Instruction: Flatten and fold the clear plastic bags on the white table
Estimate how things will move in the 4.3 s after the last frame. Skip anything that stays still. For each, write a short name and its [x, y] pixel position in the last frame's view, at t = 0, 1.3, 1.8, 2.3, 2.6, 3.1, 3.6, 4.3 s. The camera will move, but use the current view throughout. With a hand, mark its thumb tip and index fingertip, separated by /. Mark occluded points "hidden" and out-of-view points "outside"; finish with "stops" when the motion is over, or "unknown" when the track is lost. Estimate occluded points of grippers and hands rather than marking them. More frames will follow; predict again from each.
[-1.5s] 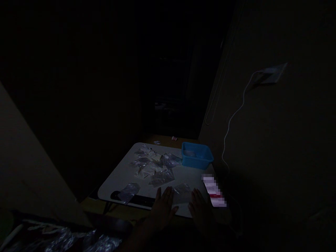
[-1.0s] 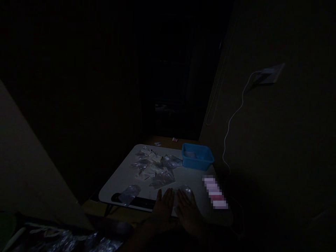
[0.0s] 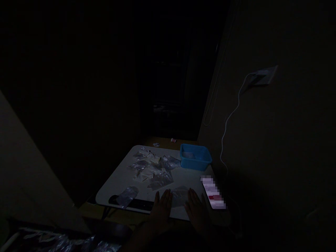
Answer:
clear plastic bag: [179, 196] [178, 197] [177, 201] [179, 204] [181, 203] stops
left hand: [175, 222]/[173, 195] [173, 221]/[173, 195] [168, 220]/[172, 206] [174, 216]/[179, 204] [175, 212]/[179, 211] [174, 208]/[178, 198] [176, 207]/[181, 193] [176, 205]/[179, 192]

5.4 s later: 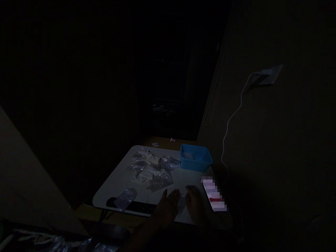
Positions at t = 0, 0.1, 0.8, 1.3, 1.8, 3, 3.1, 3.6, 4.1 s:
clear plastic bag: [181, 202] [178, 202] [177, 203] [179, 200] [174, 202] [177, 200] [177, 200] [175, 200] [179, 192]
left hand: [178, 208]/[182, 195] [178, 209]/[182, 195] [178, 211]/[183, 195] [179, 207]/[177, 194] [170, 207]/[174, 192] [173, 206]/[176, 193] [172, 206]/[176, 193] [171, 194]/[172, 185] [175, 189]/[170, 194]
right hand: [187, 196]/[183, 188] [180, 200]/[180, 189] [175, 205]/[176, 194] [183, 196]/[178, 188] [172, 208]/[173, 194] [183, 190]/[181, 184] [182, 190]/[181, 184] [178, 196]/[175, 182] [185, 189]/[183, 187]

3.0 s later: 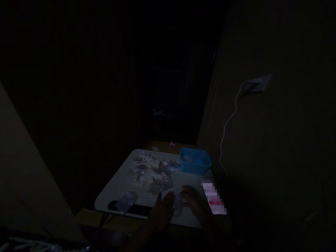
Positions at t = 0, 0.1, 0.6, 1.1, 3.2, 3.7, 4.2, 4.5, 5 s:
clear plastic bag: [177, 203] [177, 203] [175, 203] [180, 195] [190, 159] stops
clear plastic bag: [161, 185] [161, 185] [161, 185] [161, 185] [161, 185] [161, 185] [163, 187] [167, 195] [172, 185]
left hand: [174, 209]/[177, 196] [173, 209]/[177, 196] [172, 197]/[173, 188] [176, 191]/[171, 197] [186, 159]/[187, 158] [165, 157]/[166, 155] [160, 198]/[164, 197] [160, 194]/[163, 183] [162, 184]/[166, 183]
right hand: [183, 193]/[181, 187] [183, 193]/[181, 187] [179, 199]/[176, 185] [185, 191]/[183, 190] unknown

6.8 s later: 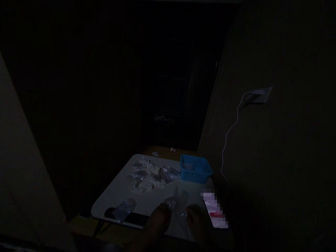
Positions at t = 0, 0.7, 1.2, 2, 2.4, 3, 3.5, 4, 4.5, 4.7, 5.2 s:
left hand: [169, 213]/[171, 215] [169, 209]/[171, 207] [172, 209]/[172, 199] [179, 213]/[182, 206] [178, 210]/[178, 205] [178, 211]/[180, 203] [180, 211]/[183, 202] [181, 210]/[183, 203] [182, 210]/[183, 203] [183, 213]/[185, 206] [166, 195]/[167, 196]
right hand: [190, 213]/[185, 210] [190, 220]/[183, 206] [193, 219]/[188, 209] [194, 226]/[193, 214] [199, 233]/[190, 223] [195, 222]/[188, 212] [192, 225]/[183, 215] [191, 222]/[182, 218] [194, 245]/[187, 240] [198, 231]/[188, 223] [194, 230]/[185, 218]

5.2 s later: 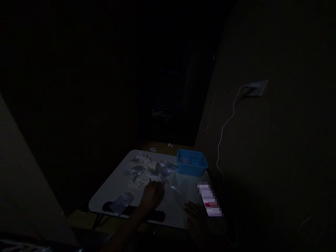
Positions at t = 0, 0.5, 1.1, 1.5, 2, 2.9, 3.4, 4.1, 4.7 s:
left hand: [162, 188]/[164, 189] [167, 202]/[169, 193] [169, 209]/[176, 196] [167, 208]/[170, 195] [169, 206]/[169, 196] [167, 187]/[170, 181] [160, 197]/[165, 192] [161, 196]/[163, 189] [158, 195]/[164, 190]
right hand: [190, 220]/[181, 209] [191, 220]/[181, 209] [190, 218]/[181, 208] [185, 210]/[175, 199] [177, 202]/[170, 196] [175, 204]/[169, 197] [177, 204]/[169, 196] [186, 198]/[181, 192] [184, 201]/[177, 196]

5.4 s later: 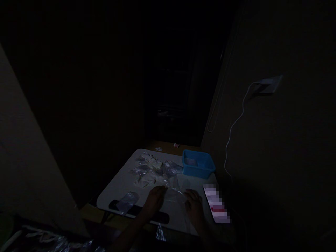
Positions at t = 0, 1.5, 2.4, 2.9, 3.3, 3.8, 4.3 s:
clear plastic bag: [175, 200] [172, 201] [175, 209] [176, 208] [175, 205] stops
left hand: [163, 194]/[168, 189] [162, 225]/[168, 214] [167, 206]/[167, 213] [165, 204]/[167, 204] [163, 197]/[166, 195] [160, 199]/[165, 190] [160, 200]/[163, 191]
right hand: [190, 203]/[182, 194] [185, 220]/[181, 216] [188, 203]/[186, 200] [188, 210]/[187, 209] [189, 212]/[184, 202] [190, 213]/[186, 199] [189, 213]/[186, 200]

